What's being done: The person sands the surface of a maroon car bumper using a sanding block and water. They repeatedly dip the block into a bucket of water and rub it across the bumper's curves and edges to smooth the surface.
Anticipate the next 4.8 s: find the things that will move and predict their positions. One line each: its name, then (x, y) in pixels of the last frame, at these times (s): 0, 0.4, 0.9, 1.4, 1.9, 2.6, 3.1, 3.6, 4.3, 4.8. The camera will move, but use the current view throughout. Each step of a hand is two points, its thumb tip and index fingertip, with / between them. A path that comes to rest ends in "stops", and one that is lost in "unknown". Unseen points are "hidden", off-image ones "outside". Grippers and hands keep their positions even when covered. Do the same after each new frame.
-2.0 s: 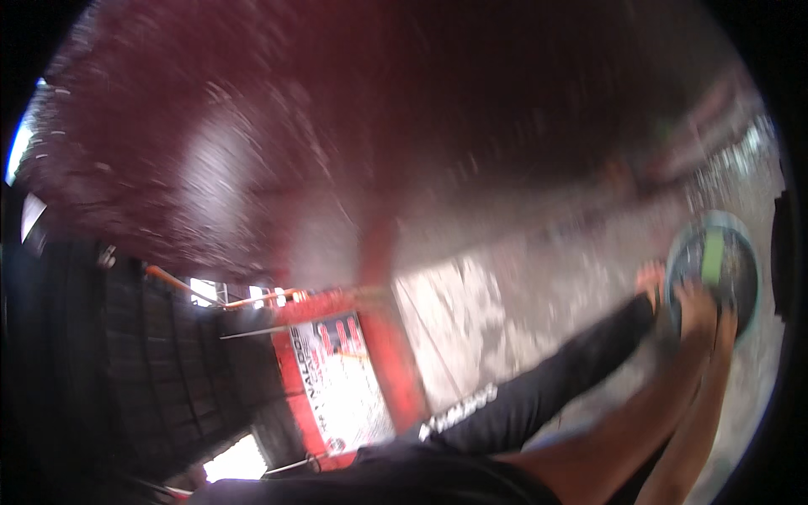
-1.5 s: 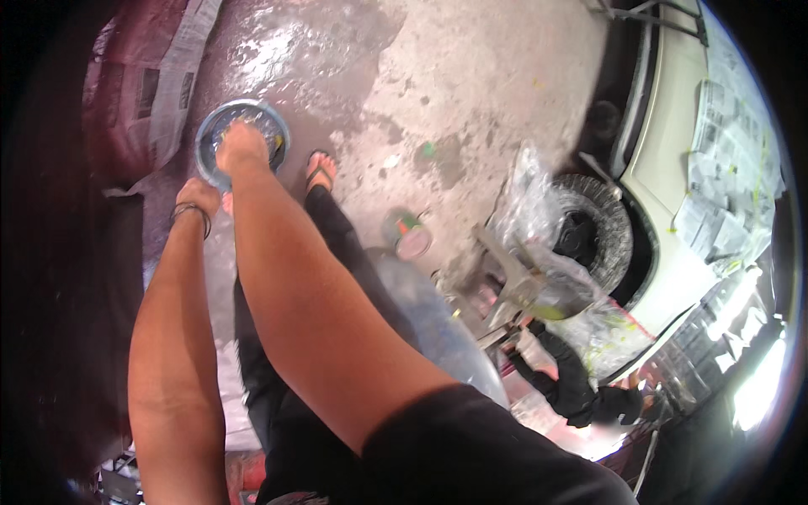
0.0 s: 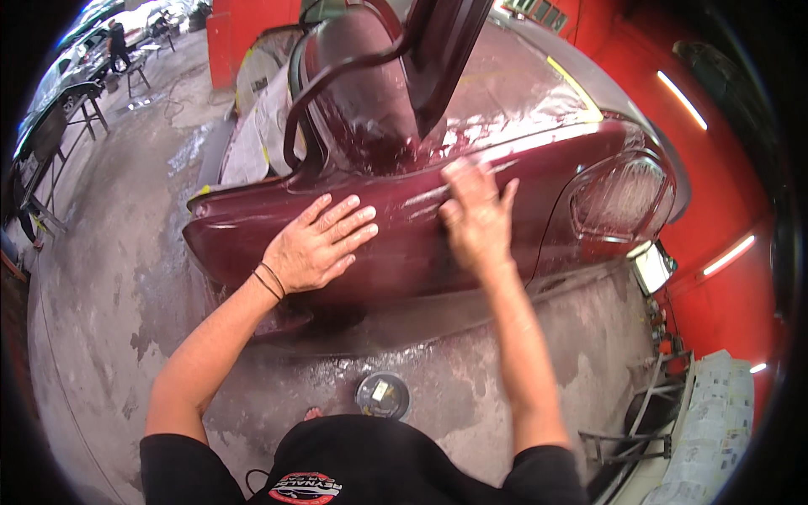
dark sandpaper-wrapped sanding block: (465, 181) (485, 180) (553, 161) hidden hidden hidden hidden hidden hidden hidden
left hand: (352, 261)/(378, 228) (351, 252)/(372, 225) (505, 195)/(520, 168) (537, 168)/(541, 135) unknown
right hand: (456, 197)/(464, 166) (472, 189)/(483, 160) (540, 166)/(543, 139) (625, 139)/(626, 125) (642, 136)/(643, 127) (577, 149)/(586, 126) (589, 147)/(600, 128) (622, 134)/(633, 137) (632, 133)/(641, 135) (624, 140)/(634, 141)

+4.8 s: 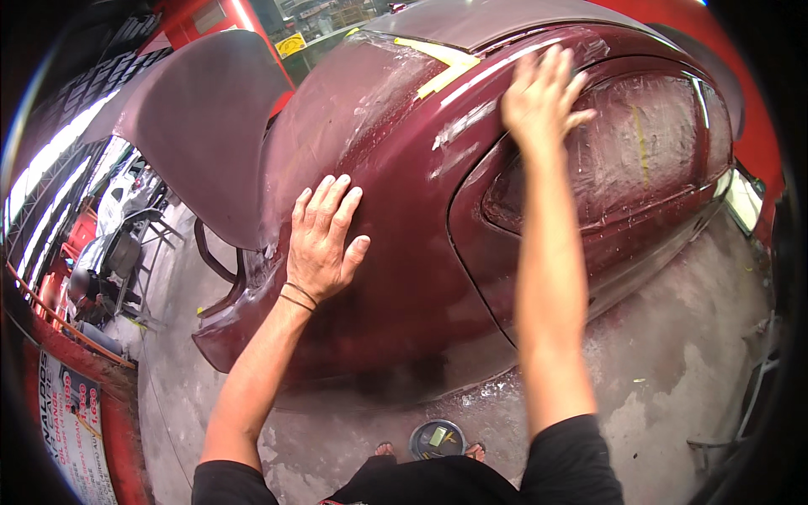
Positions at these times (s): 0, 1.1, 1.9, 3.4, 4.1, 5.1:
left hand: (366, 237)/(355, 191) (383, 279)/(389, 223) (361, 292)/(392, 270) (384, 279)/(421, 261) (351, 284)/(373, 273) (321, 295)/(331, 282)
right hand: (513, 68)/(548, 56) (492, 253)/(522, 233) (439, 358)/(467, 346) (519, 368)/(531, 362) (291, 380)/(312, 368) (267, 357)/(274, 336)

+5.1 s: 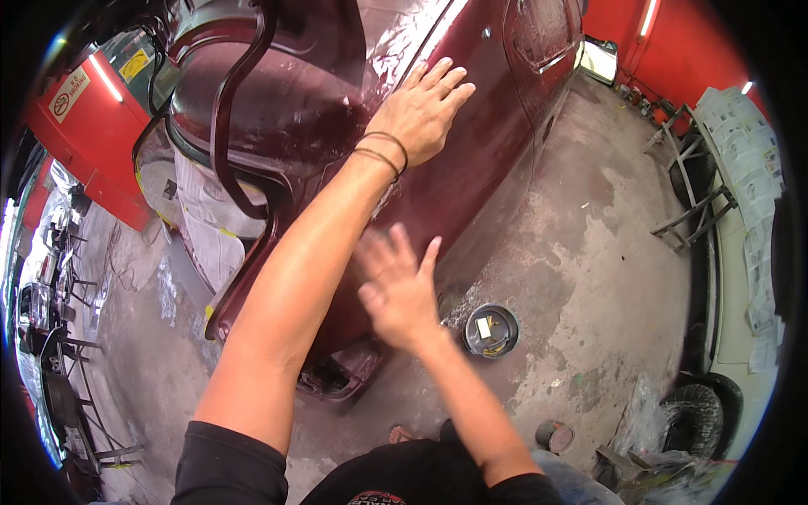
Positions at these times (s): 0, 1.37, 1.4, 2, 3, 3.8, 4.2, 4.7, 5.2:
dark sandpaper-wrapped sanding block: hidden hidden hidden (497, 173) (446, 51) (488, 30) (563, 140) (576, 182) (554, 157)
left hand: (451, 109)/(469, 85) (467, 134)/(474, 89) (466, 132)/(475, 88) (436, 130)/(464, 90) (442, 126)/(449, 88) (568, 246)/(550, 248) (605, 220)/(585, 226) (584, 178)/(558, 179) (475, 84)/(459, 92)
right hand: (370, 271)/(369, 230) (512, 120)/(518, 105) (510, 125)/(517, 111) (485, 179)/(499, 154) (453, 74)/(438, 41) (498, 58)/(486, 28) (570, 130)/(551, 142) (581, 121)/(568, 122) (541, 104)/(532, 104)

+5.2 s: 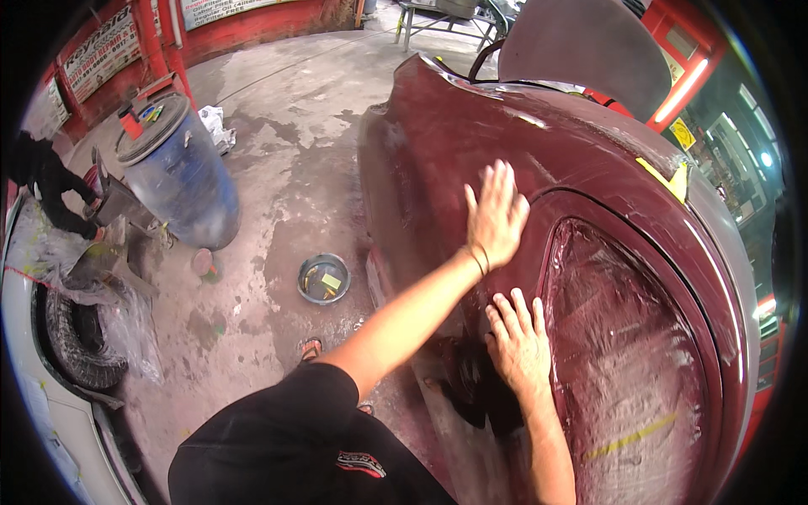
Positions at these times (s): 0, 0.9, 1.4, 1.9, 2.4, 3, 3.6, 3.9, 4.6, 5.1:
dark sandpaper-wrapped sanding block: (413, 242) (478, 235) (447, 239) (426, 244) (415, 204) (431, 163) (446, 124) (454, 104) hidden hidden
left hand: (516, 193)/(502, 161) (494, 245)/(492, 207) (460, 236)/(453, 207) (442, 244)/(431, 218) (427, 200)/(415, 183) (416, 142)/(407, 127) (419, 93)/(411, 82) (469, 114)/(470, 96) (454, 81)/(456, 76) (429, 78)/(428, 66)
right hand: (490, 336)/(492, 307) (552, 164)/(535, 130) (549, 157)/(533, 123) (543, 161)/(528, 118) (534, 159)/(527, 119) (529, 163)/(529, 122) (538, 172)/(531, 126) (539, 162)/(543, 124) (537, 143)/(545, 112) (536, 142)/(545, 112)

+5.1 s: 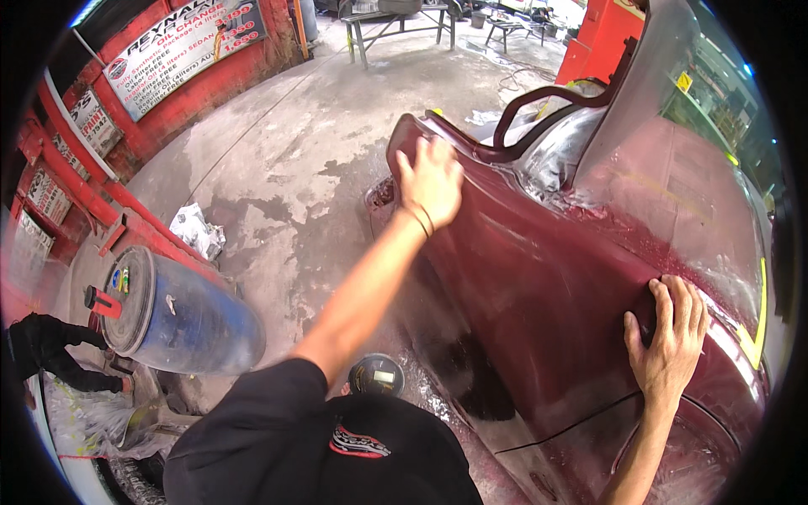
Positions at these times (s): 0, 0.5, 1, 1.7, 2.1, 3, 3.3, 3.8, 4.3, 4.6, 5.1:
dark sandpaper-wrapped sanding block: hidden hidden hidden (432, 288) (421, 267) (426, 300) (413, 294) (397, 286) hidden hidden hidden
left hand: (465, 177)/(456, 152) (434, 139)/(422, 120) (438, 183)/(422, 158) (443, 288)/(423, 269) (437, 271)/(420, 256) (434, 301)/(419, 288) (381, 254)/(377, 247) (398, 281)/(389, 279) (392, 270)/(386, 266) (430, 322)/(419, 314) (447, 302)/(432, 280)
right hand: (642, 320)/(661, 285) (640, 318)/(662, 281) (636, 313)/(643, 280) (449, 228)/(430, 189) (446, 228)/(429, 185) (459, 205)/(445, 167) (449, 200)/(422, 170) (443, 211)/(418, 174) (436, 220)/(418, 177) (447, 226)/(432, 182) (451, 225)/(435, 184)

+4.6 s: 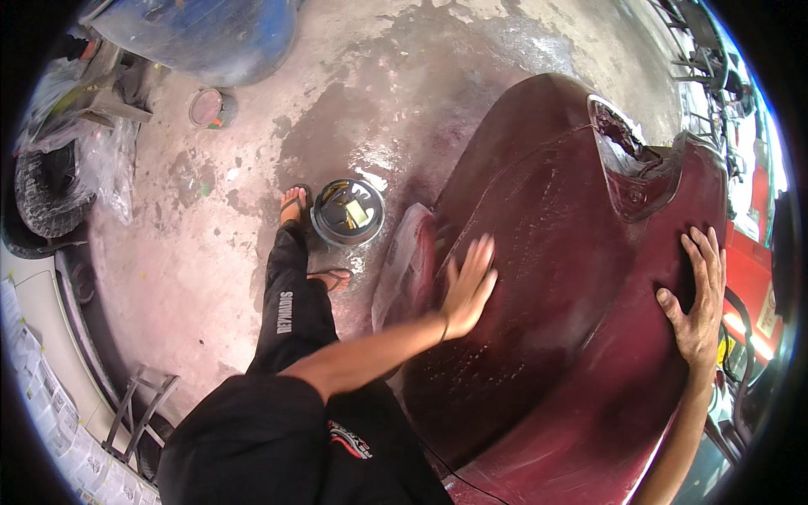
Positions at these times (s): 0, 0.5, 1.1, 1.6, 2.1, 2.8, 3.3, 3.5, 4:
left hand: (496, 276)/(487, 242) (554, 312)/(557, 259) (586, 175)/(576, 133) (583, 171)/(577, 133) (558, 158)/(550, 125) (508, 202)/(504, 181) (494, 239)/(485, 213) (516, 229)/(505, 196) (561, 225)/(554, 176)
right hand: (657, 291)/(690, 237) (657, 294)/(689, 242) (659, 284)/(691, 227) (659, 283)/(692, 227) (662, 272)/(694, 218) (655, 289)/(690, 236) (655, 286)/(689, 233) (656, 290)/(690, 237) (657, 283)/(691, 229)

